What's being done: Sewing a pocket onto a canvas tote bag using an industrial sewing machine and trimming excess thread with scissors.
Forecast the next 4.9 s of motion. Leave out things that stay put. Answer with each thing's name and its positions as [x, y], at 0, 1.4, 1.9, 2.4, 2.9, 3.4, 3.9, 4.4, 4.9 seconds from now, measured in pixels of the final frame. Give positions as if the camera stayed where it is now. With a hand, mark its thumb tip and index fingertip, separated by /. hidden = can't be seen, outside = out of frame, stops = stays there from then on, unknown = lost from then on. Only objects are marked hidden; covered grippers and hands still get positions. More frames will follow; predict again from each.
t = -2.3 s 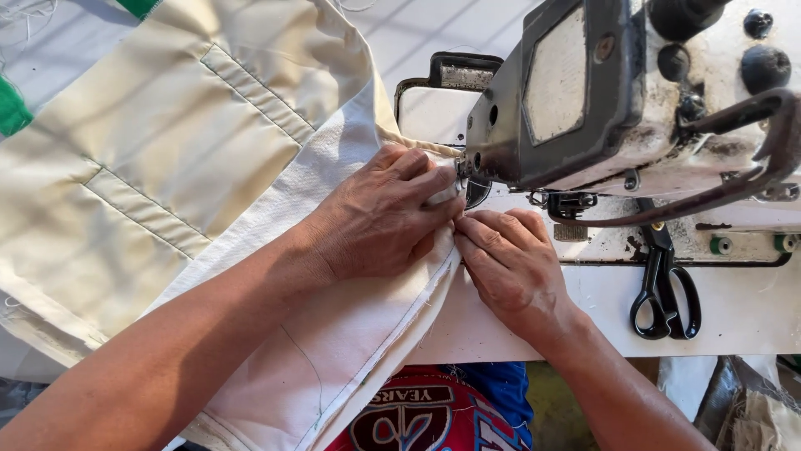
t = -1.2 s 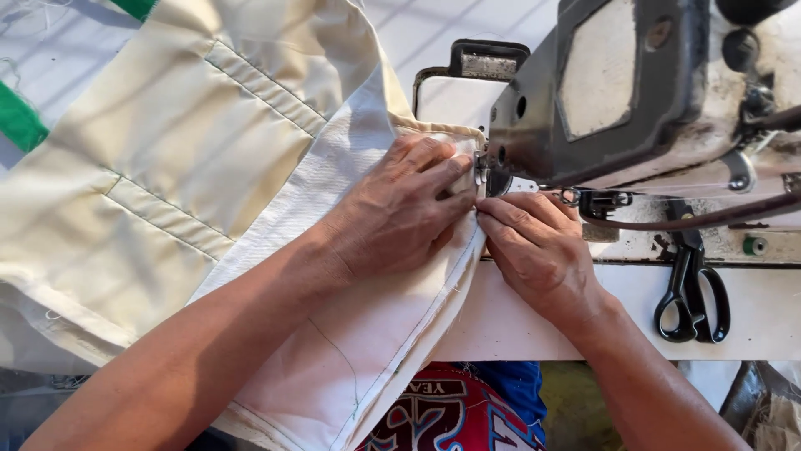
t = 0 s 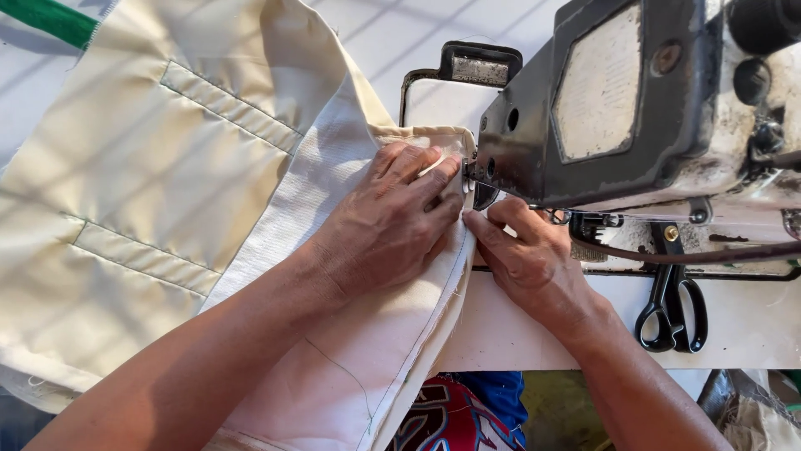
cream canvas tote bag with white pocket and green handles: [250, 225] [253, 194] [253, 181] [258, 102] [229, 120] [236, 153] [236, 106] [243, 79] [235, 74]
left hand: [460, 216]/[458, 192] [414, 368]/[389, 319] [409, 370]/[384, 294] [293, 289]/[292, 302] [339, 330]/[344, 350] [343, 348]/[330, 345] [270, 326]/[246, 297] [180, 288]/[212, 287] [333, 297]/[307, 283]
right hand: [480, 228]/[466, 215] [712, 409]/[694, 371] unknown

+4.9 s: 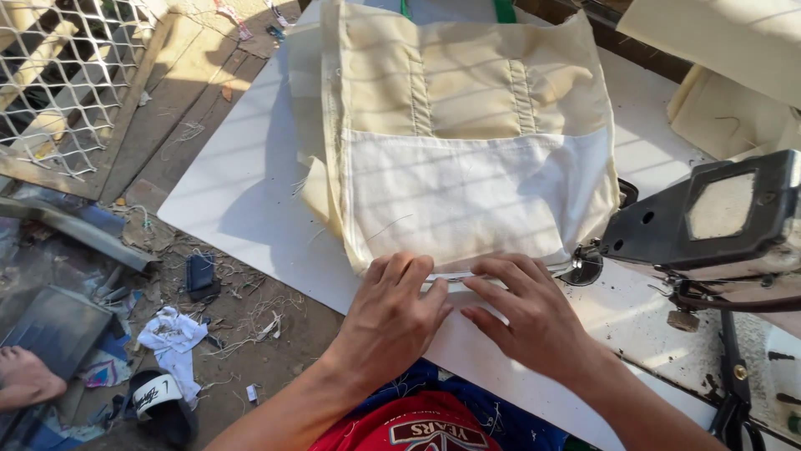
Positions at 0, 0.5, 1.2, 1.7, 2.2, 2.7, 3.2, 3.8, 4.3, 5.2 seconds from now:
cream canvas tote bag with white pocket and green handles: [463, 144] [465, 143] [464, 145] [463, 142] [462, 146] [468, 144] [468, 146] [482, 155] [475, 153] [476, 153]
black tailor's scissors: [738, 386] [738, 386] [738, 386] [738, 386] [738, 386] [738, 386] [738, 386] [726, 404] [720, 431] [566, 290]
left hand: [451, 302]/[439, 283] [424, 273]/[440, 284] [468, 257]/[461, 246] [464, 245]/[464, 241] [469, 247]/[464, 243] [486, 256]/[462, 251] [472, 249]/[459, 241] [493, 254]/[438, 206] [493, 253]/[464, 215] [496, 251]/[476, 209]
right hand: [462, 308]/[466, 281] [444, 273]/[439, 268] [472, 249]/[466, 255] [482, 252]/[469, 243] [482, 255]/[470, 247] [480, 258]/[469, 254] [483, 237]/[469, 246] outside/[739, 435] outside/[740, 447] [585, 310]/[602, 286]

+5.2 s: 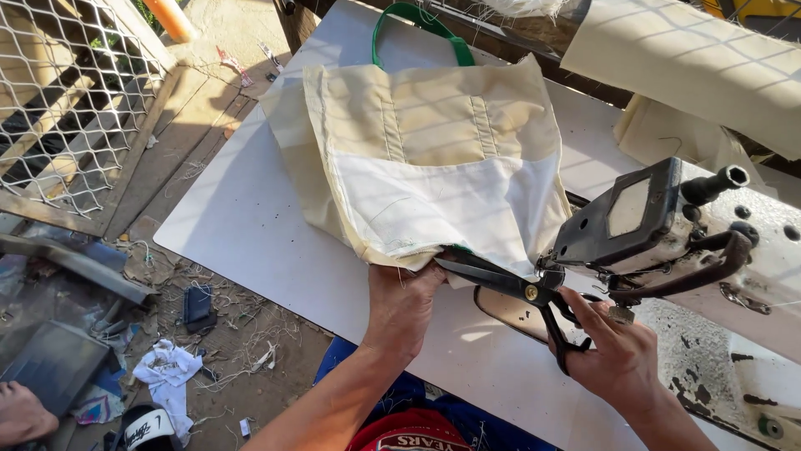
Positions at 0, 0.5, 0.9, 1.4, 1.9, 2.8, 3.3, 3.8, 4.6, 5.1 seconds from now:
cream canvas tote bag with white pocket and green handles: [432, 169] [437, 170] [436, 165] [431, 170] [424, 172] [417, 178] [421, 179] [420, 176] [419, 176] [395, 203]
black tailor's scissors: [536, 296] [534, 286] [519, 277] [515, 273] [510, 273] [523, 270] [641, 352] [729, 414] [692, 387] [692, 387]
left hand: [457, 256]/[439, 220] [452, 257]/[434, 226] [448, 259]/[429, 224] [446, 267]/[431, 234] [454, 269]/[438, 238] [440, 257]/[428, 234] [389, 365]/[370, 336] [403, 348]/[410, 303] [433, 325]/[432, 323] [410, 348]/[413, 348]
right hand: [556, 316]/[568, 291] [550, 318]/[564, 281] [530, 316]/[542, 265] [546, 293]/[544, 262] [523, 289]/[536, 260] [543, 289]/[543, 272] unknown

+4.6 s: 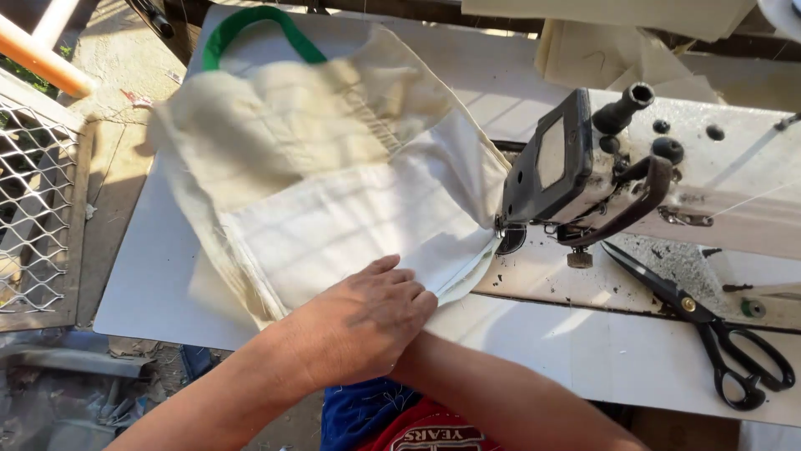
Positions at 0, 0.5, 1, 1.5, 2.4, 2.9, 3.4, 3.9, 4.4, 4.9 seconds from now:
cream canvas tote bag with white pocket and green handles: [350, 182] [331, 222] [335, 226] [337, 223] [341, 216] [345, 213] [344, 213] [339, 214] [323, 232] [350, 273]
left hand: [411, 329]/[411, 326] [400, 354]/[404, 352] [403, 344]/[411, 328] [408, 349]/[408, 334] [412, 341]/[403, 355] [412, 339]/[399, 348] [403, 336]/[398, 351] [395, 354]/[398, 340] [402, 358]/[406, 362] [474, 314]/[491, 312]
right hand: [329, 285]/[333, 270] [432, 400]/[432, 397] [436, 316]/[424, 315] [432, 323]/[426, 319] [433, 319]/[445, 315] [439, 319]/[451, 317] [438, 315]/[455, 317] [440, 315]/[441, 309] [420, 345]/[419, 339] [473, 380]/[463, 372]

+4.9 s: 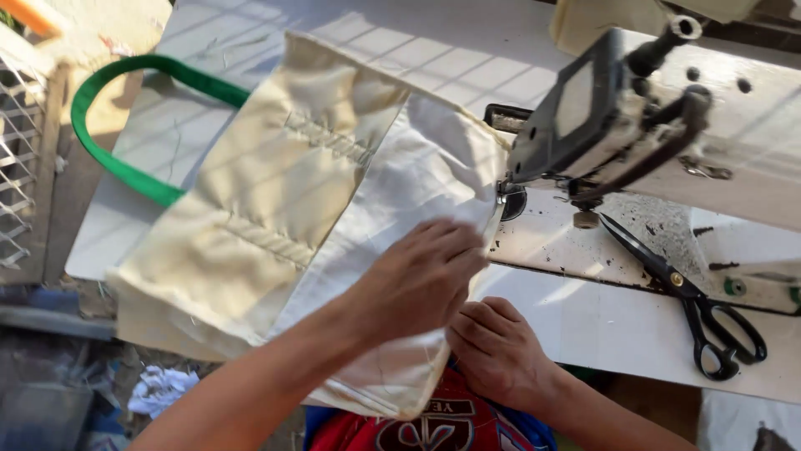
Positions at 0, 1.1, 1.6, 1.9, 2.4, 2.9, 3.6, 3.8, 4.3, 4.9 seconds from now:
cream canvas tote bag with white pocket and green handles: [338, 219] [359, 235] [363, 239] [362, 241] [363, 242] [362, 242] [361, 237] [363, 232] stops
left hand: [463, 270]/[481, 269] [493, 279]/[474, 277] [487, 246]/[496, 246] [496, 274]/[476, 275] [486, 265]/[494, 270] [475, 266]/[500, 244] [472, 266]/[497, 253] [475, 264]/[499, 250] [483, 246]/[500, 235] [479, 261]/[497, 249]
right hand: [457, 337]/[448, 330] [475, 347]/[476, 336] [483, 353]/[477, 337] [476, 353]/[482, 339] [482, 348]/[479, 340] [489, 349]/[485, 341] [489, 350]/[477, 341] [496, 348]/[481, 340] [498, 327]/[485, 319] [500, 333]/[487, 324]

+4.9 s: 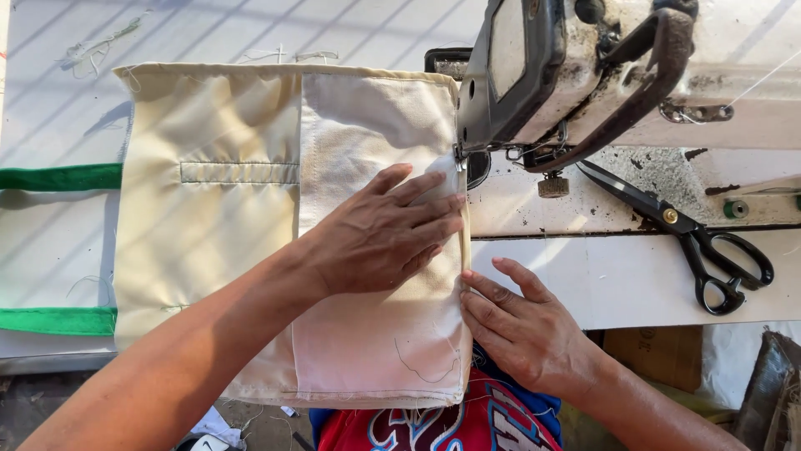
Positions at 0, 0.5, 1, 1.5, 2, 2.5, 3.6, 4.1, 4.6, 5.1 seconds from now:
cream canvas tote bag with white pocket and green handles: [298, 236] [296, 234] [293, 216] [300, 200] [295, 193] [294, 192] [298, 181] [297, 168] [294, 166] [295, 153]
left hand: [437, 245]/[456, 227] [444, 266]/[459, 236] [440, 242]/[458, 213] [442, 226]/[464, 201] [421, 182]/[443, 173] [474, 181]/[452, 95] [460, 193]/[466, 115] [457, 173]/[464, 94] [454, 166]/[462, 90] [453, 151]/[461, 75]
right hand: [473, 322]/[459, 311] [473, 324]/[461, 308] [470, 301]/[457, 285] [475, 270]/[462, 259] [465, 267]/[458, 257] [465, 268]/[450, 252] [471, 254]/[461, 240] [469, 234]/[458, 218] [476, 228]/[463, 218] [475, 216]/[463, 204]

